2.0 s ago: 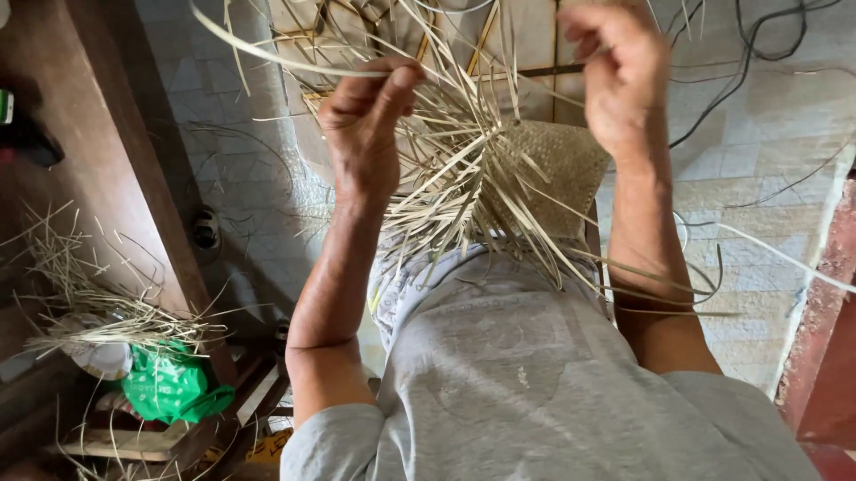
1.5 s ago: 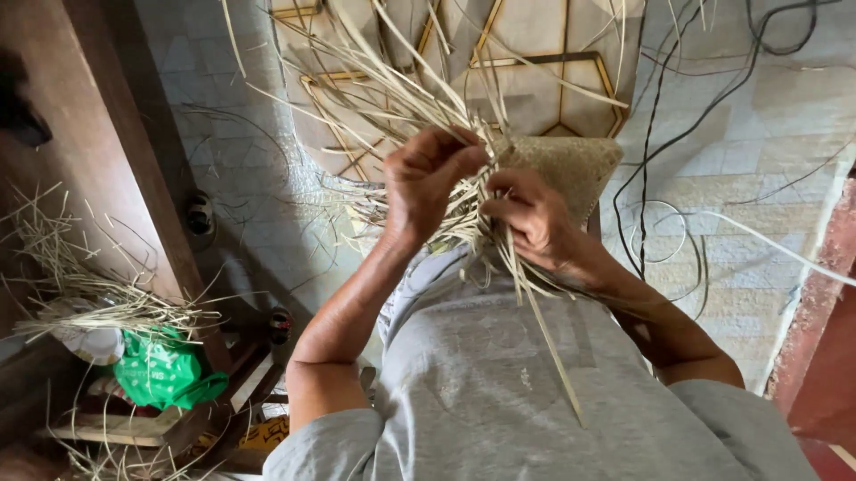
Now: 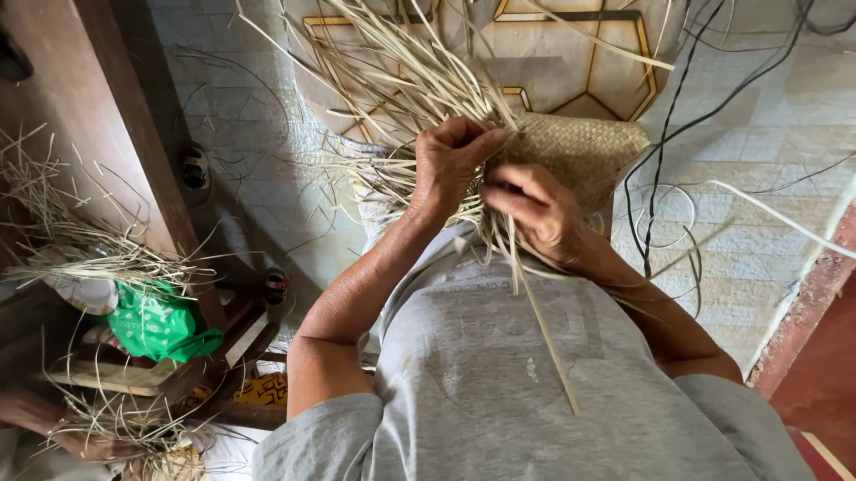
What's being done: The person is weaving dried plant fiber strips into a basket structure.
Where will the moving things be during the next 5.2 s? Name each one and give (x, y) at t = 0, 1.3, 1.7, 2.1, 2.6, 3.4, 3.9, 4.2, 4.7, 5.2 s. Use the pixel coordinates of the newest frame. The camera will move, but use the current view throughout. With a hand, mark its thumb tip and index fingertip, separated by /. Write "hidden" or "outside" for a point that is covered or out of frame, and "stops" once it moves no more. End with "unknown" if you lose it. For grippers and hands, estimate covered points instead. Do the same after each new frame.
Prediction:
partly woven straw basket with loose fiber ends: (522, 163) (521, 164) (495, 168) (483, 166) (474, 166) (464, 167) (465, 170) (468, 171) (468, 176) (465, 177)
single long dried fiber strip: (519, 267) (483, 260) (486, 281) (488, 290) (478, 291) (481, 295) (489, 297) hidden hidden hidden
left hand: (505, 137)/(495, 142) (490, 153)/(488, 157) (490, 160)/(481, 166) (475, 166)/(478, 169) (464, 173)/(471, 172) (456, 182)/(449, 189) (468, 182)/(464, 183) (470, 181)/(468, 184) (474, 183)/(474, 187) (467, 175)/(467, 180)
right hand: (496, 202)/(482, 193) (539, 157)/(538, 169) (500, 173)/(500, 178) (476, 147)/(471, 140) (462, 153)/(461, 147) (473, 121)/(476, 88) (483, 175)/(467, 150) (478, 167)/(452, 156) (458, 166)/(457, 165) (456, 165)/(453, 167)

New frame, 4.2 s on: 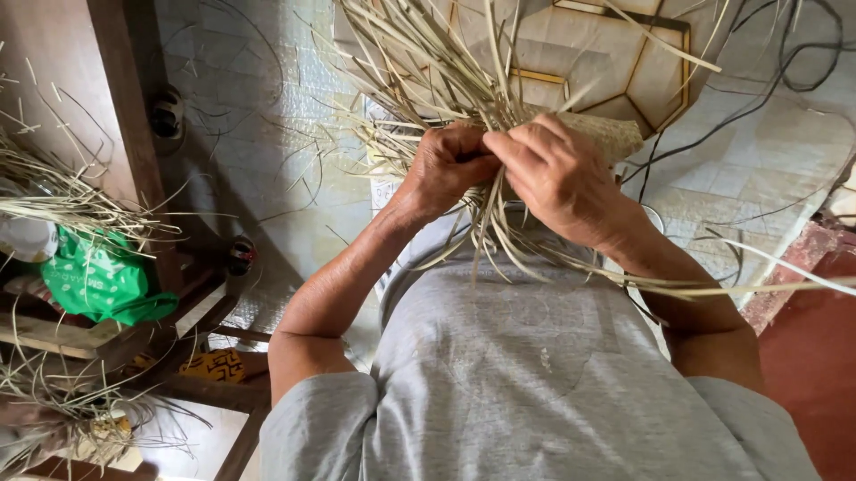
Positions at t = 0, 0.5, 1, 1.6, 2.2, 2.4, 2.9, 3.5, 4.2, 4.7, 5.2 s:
left hand: (505, 166)/(502, 168) (505, 170)/(505, 173) (501, 159)/(501, 164) (503, 153)/(508, 145) (502, 150)/(509, 144) (500, 152)/(507, 146) stops
right hand: (508, 155)/(489, 138) (496, 148)/(497, 146) (498, 145)/(496, 146) (515, 162)/(502, 138) (510, 148)/(506, 137) (511, 155)/(503, 149) (512, 144)/(512, 147) (498, 157)/(499, 152) (516, 165)/(511, 173) (506, 159)/(517, 161) (502, 126)/(508, 136)

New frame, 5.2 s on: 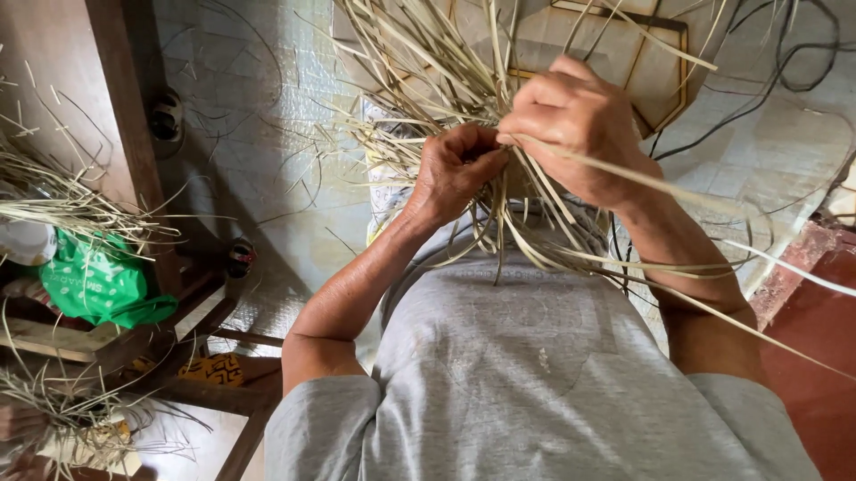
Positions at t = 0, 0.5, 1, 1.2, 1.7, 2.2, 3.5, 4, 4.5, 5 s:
left hand: (503, 159)/(504, 151) (497, 155)/(489, 161) (500, 156)/(494, 159) (497, 156)/(498, 152) (503, 148)/(500, 156) (499, 164)/(495, 167) (513, 152)/(498, 162) (516, 152)/(504, 159) (512, 158)/(512, 155) (508, 151)/(504, 163)
right hand: (502, 124)/(508, 134) (495, 128)/(501, 113) (510, 153)/(500, 145) (500, 145)/(506, 141) (512, 157)/(509, 164) (505, 119)/(506, 129) (521, 147)/(495, 122) (517, 153)/(506, 157) (532, 100)/(558, 84) (529, 127)/(516, 129)

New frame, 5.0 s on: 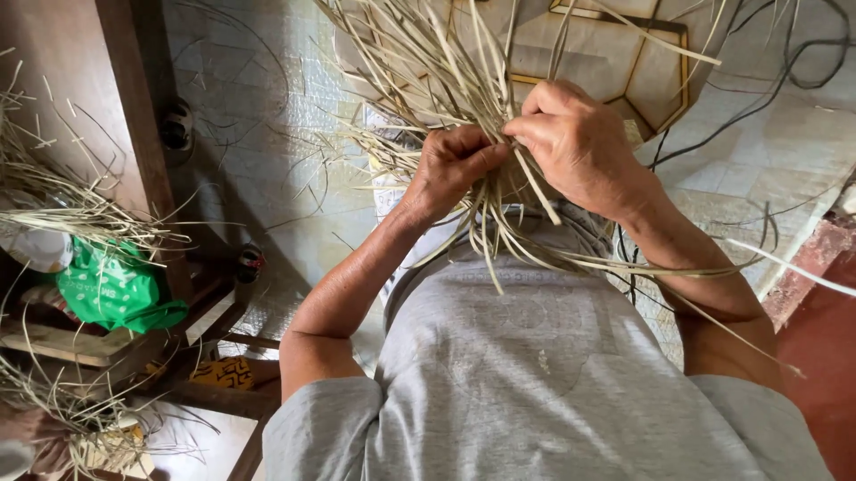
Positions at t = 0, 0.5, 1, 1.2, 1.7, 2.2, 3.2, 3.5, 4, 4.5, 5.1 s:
left hand: (503, 153)/(499, 166) (506, 144)/(501, 162) (509, 157)/(496, 163) (509, 164)/(502, 159) (501, 156)/(499, 153) (501, 154)/(493, 158) (514, 151)/(499, 173) (506, 149)/(503, 145) (507, 148)/(499, 147) (507, 150)/(489, 159) (499, 151)/(483, 161)
right hand: (522, 129)/(509, 132) (510, 163)/(511, 167) (523, 163)/(521, 170) (495, 110)/(520, 130) (504, 111)/(494, 89) (512, 132)/(495, 128) (498, 200)/(498, 207) (503, 199)/(497, 206) (511, 146)/(503, 142) (588, 182)/(583, 172) (513, 174)/(526, 174)

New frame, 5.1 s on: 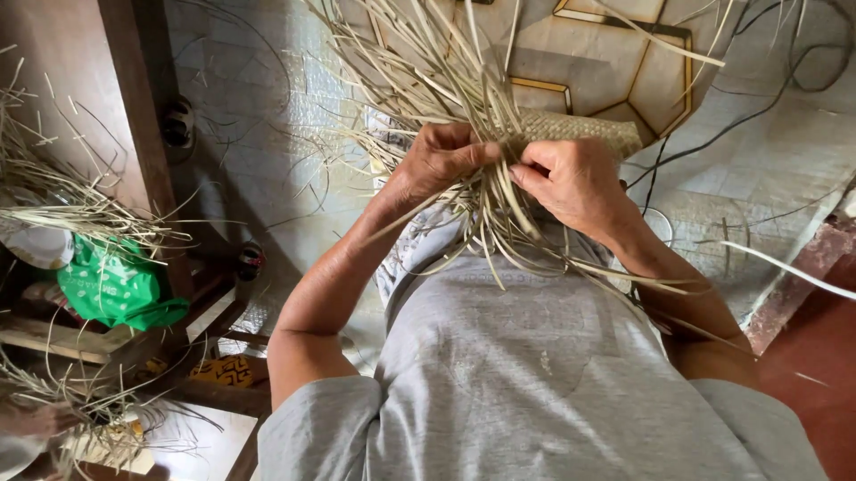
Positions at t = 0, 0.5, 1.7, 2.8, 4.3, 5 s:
right hand: (513, 174)/(527, 174) (507, 153)/(522, 158) (479, 157)/(495, 152) (501, 153)/(486, 159) (509, 158)/(502, 165) (505, 143)/(500, 145)

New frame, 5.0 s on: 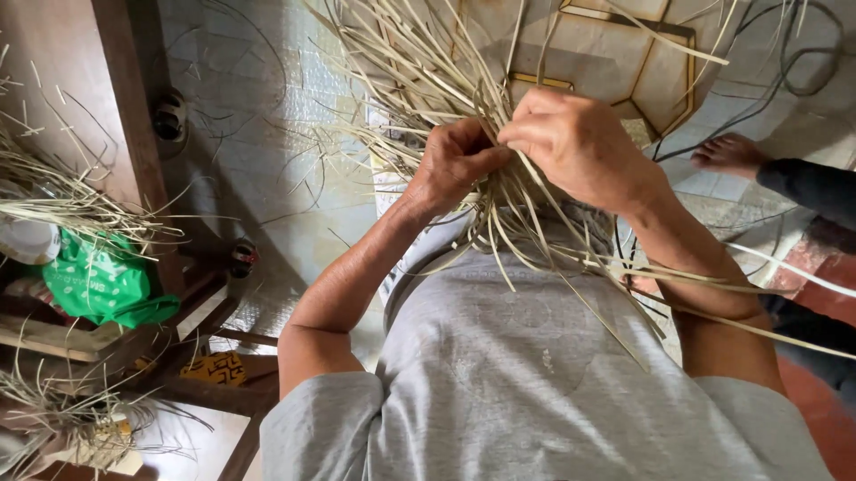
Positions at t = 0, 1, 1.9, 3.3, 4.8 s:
left hand: (506, 158)/(499, 157) (508, 149)/(509, 151) (501, 148)/(491, 156) (519, 147)/(509, 157) (516, 137)/(509, 149)
right hand: (513, 139)/(508, 142) (523, 139)/(522, 137) (530, 157)/(508, 144) (507, 138)/(515, 130) (534, 138)/(505, 126)

